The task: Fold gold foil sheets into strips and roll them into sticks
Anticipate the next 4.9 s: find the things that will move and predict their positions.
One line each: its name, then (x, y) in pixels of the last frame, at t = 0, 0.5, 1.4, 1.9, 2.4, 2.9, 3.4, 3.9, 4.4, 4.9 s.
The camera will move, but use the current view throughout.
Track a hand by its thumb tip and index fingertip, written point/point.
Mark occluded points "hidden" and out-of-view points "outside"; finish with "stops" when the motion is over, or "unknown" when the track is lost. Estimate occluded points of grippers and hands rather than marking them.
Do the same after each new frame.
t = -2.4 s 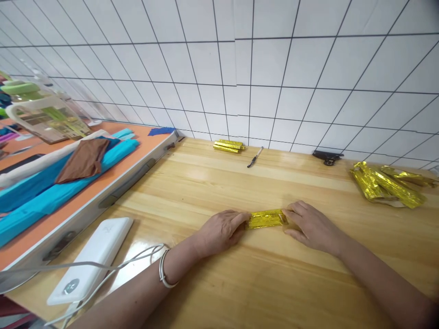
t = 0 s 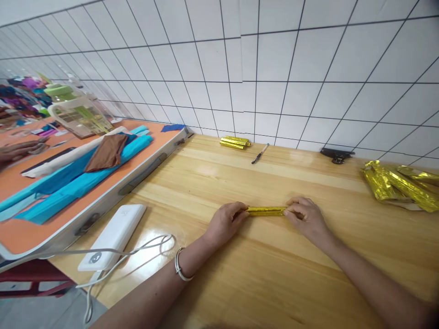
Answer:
left hand: (247, 214)/(250, 211) (248, 214)/(251, 212) (248, 213)/(251, 212) (246, 212)/(249, 214) (248, 212)/(253, 205) (249, 219)/(256, 215) (265, 240)/(265, 215) (254, 225)/(264, 218) (253, 223)/(262, 217) (249, 220)/(254, 219)
right hand: (288, 212)/(288, 215) (289, 214)/(287, 217) (287, 213)/(283, 209) (286, 213)/(283, 214) (287, 213)/(283, 214) (286, 213)/(284, 213) (286, 214)/(283, 213) (284, 217)/(278, 219) (285, 216)/(278, 217) (286, 217)/(278, 216)

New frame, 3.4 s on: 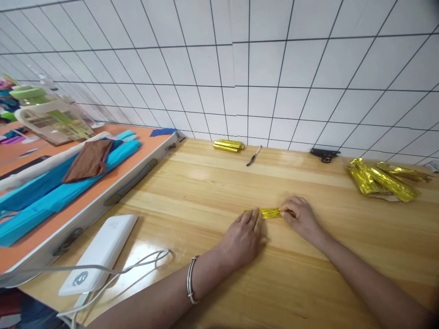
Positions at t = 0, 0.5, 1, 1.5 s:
left hand: (266, 239)/(264, 215) (253, 226)/(263, 219) (253, 224)/(261, 217) (248, 221)/(253, 220)

